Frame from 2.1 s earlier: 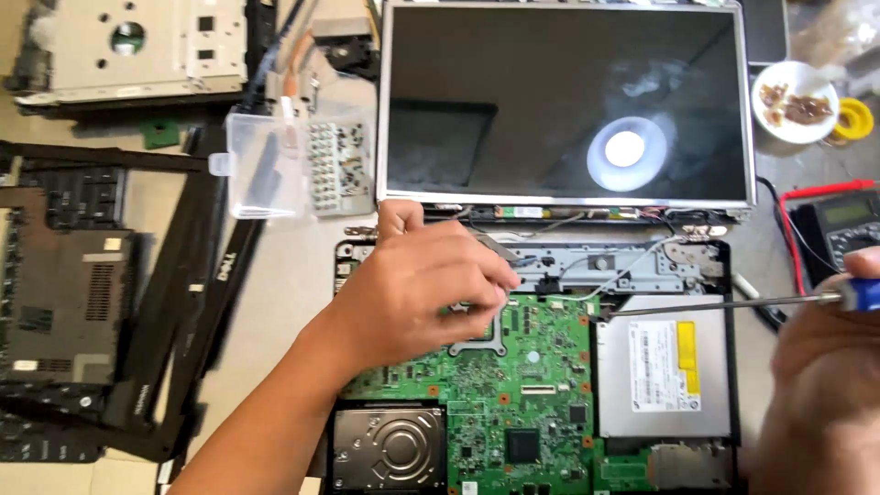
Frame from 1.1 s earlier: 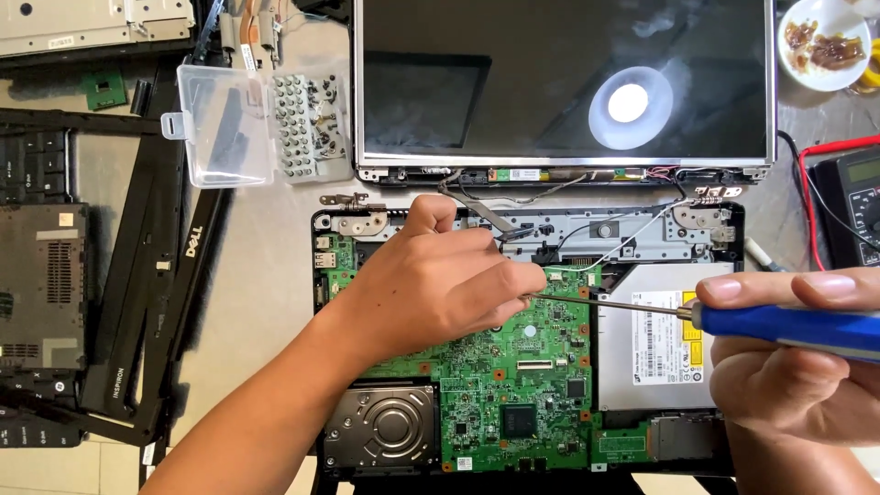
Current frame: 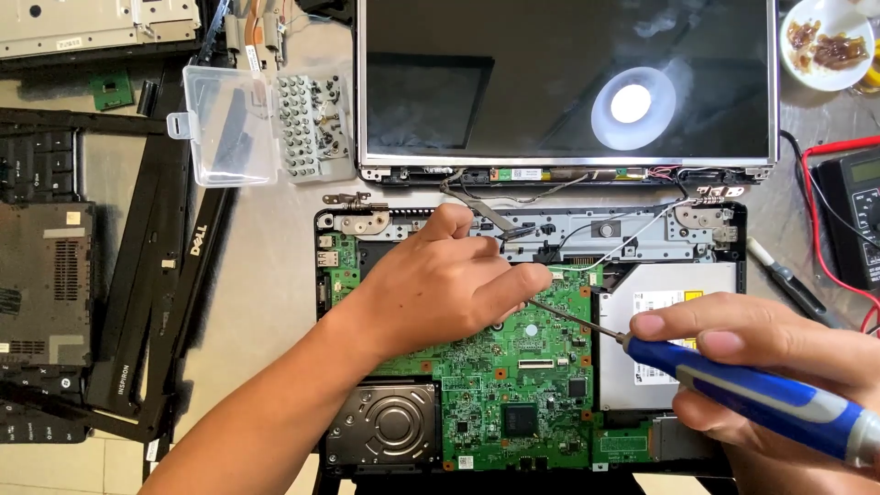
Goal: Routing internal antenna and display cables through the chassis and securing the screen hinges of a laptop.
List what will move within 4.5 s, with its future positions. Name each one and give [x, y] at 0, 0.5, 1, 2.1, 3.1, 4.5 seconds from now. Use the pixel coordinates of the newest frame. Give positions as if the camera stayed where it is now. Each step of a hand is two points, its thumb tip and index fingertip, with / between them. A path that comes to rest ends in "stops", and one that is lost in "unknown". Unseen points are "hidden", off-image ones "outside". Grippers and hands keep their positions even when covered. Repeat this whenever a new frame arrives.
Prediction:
blue and grey screwdriver: [701, 371] [708, 360] hidden outside outside outside
left hand: [523, 267]/[536, 276] [523, 278]/[530, 274] [538, 288]/[531, 268] [537, 277]/[538, 258] [540, 285]/[548, 255] [532, 292]/[549, 241]
right hand: [694, 406]/[699, 338] [742, 381]/[718, 313] unknown

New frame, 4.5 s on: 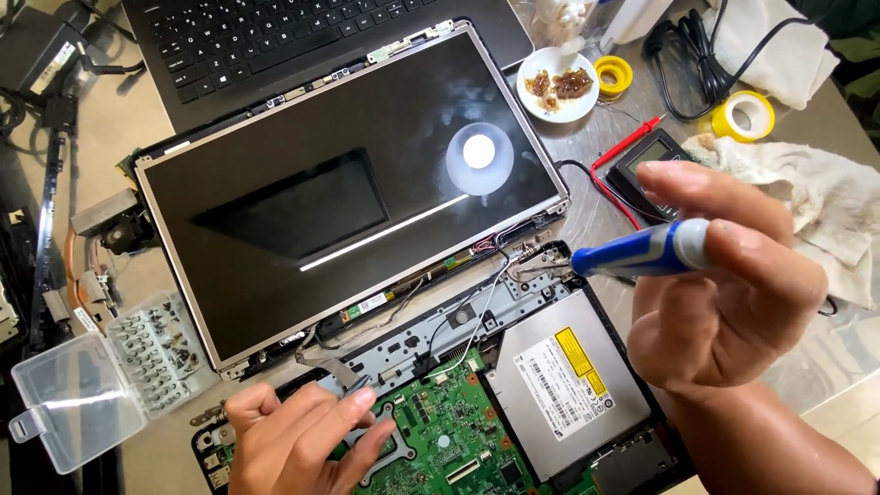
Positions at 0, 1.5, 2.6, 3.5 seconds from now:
blue and grey screwdriver: [630, 254] [634, 260] [595, 233] [595, 224]
right hand: [700, 290]/[732, 242] [701, 284]/[738, 268] [641, 249]/[656, 220] [615, 246]/[660, 207]

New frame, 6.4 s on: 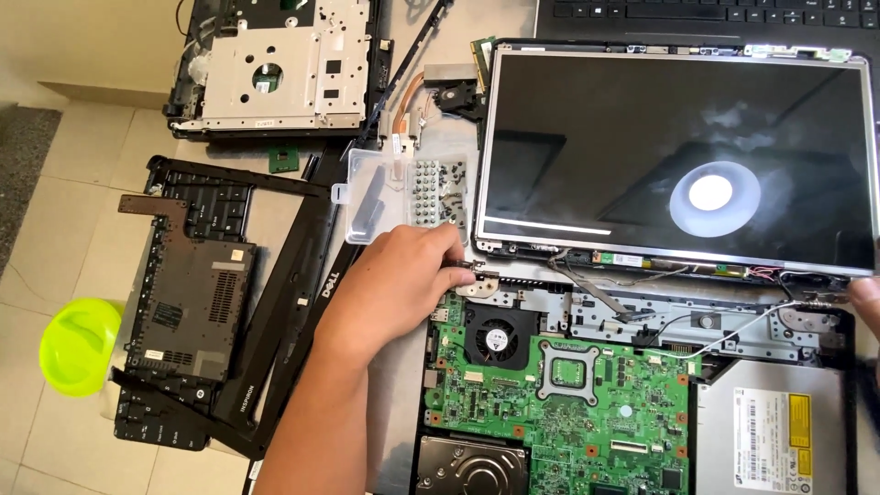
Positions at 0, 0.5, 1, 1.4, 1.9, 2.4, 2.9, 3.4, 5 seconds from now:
laptop LCD screen assembly: hidden hidden hidden [678, 165] [678, 160] [666, 170] [670, 155] [675, 135] [657, 130]
left hand: [467, 278]/[455, 266] [473, 275]/[461, 265] [465, 246]/[462, 234] [450, 211]/[458, 192] [452, 219]/[473, 179] [455, 219]/[482, 181] [465, 215]/[483, 191] [477, 217]/[475, 180] [416, 186]/[437, 175]

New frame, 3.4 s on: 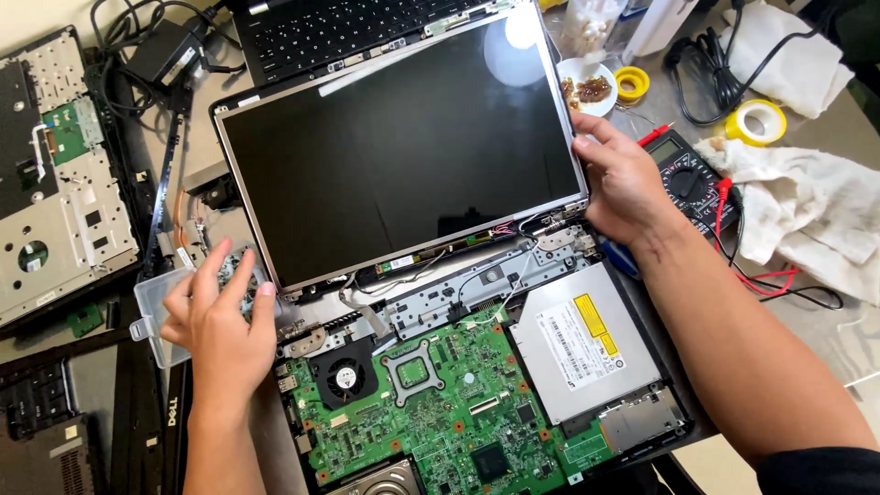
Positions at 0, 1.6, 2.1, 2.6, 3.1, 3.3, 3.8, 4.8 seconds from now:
laptop LCD screen assembly: [401, 148] [339, 170] [312, 177] [377, 153] [346, 173] [338, 170] [348, 166] [341, 163]
left hand: [269, 289]/[258, 258] [169, 299]/[191, 279] [166, 305]/[191, 286] [212, 292]/[206, 262] [205, 297]/[212, 274] [203, 301]/[205, 277] [218, 309]/[217, 282] [214, 300]/[193, 261]

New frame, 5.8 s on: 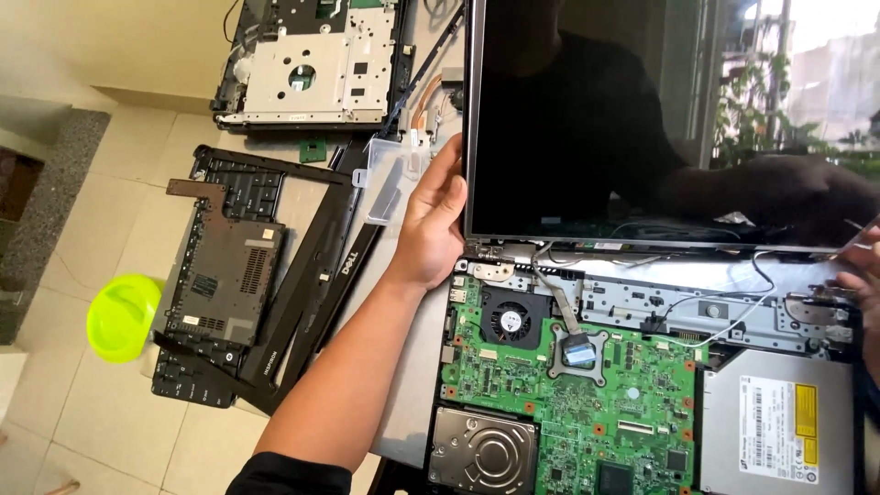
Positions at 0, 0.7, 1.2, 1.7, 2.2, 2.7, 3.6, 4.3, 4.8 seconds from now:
laptop LCD screen assembly: [681, 110] [654, 115] [657, 121] [656, 125] [665, 127] [674, 129] [669, 126] [655, 130] [689, 144]
left hand: [463, 185]/[462, 139] [455, 176]/[452, 124] [455, 174]/[451, 127] [464, 170]/[463, 117] [468, 172]/[469, 117] [481, 169]/[485, 115] [498, 168]/[486, 120] [482, 169]/[481, 130] [478, 175]/[472, 132]
right hand: [837, 271]/[849, 237] outside outside outside outside outside outside outside outside

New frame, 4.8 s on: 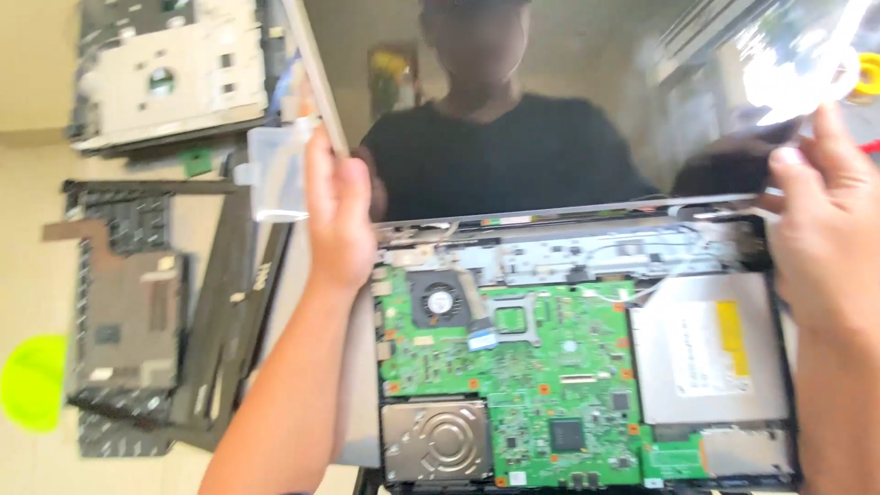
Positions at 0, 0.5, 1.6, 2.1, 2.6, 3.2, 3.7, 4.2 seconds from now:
laptop LCD screen assembly: [564, 89] [554, 70] [569, 78] [567, 93] [569, 102] stops
left hand: [353, 163]/[341, 116] [347, 160]/[331, 111] [412, 128]/[376, 130] [416, 132]/[383, 125] [406, 269]/[401, 239] [382, 251]/[386, 258] [378, 241]/[390, 249] [364, 244]/[386, 249]
right hand: [774, 157]/[803, 90] [771, 147]/[763, 149] [763, 141]/[758, 99] [771, 139]/[783, 124] [732, 236]/[718, 207] [732, 244]/[716, 213] stops

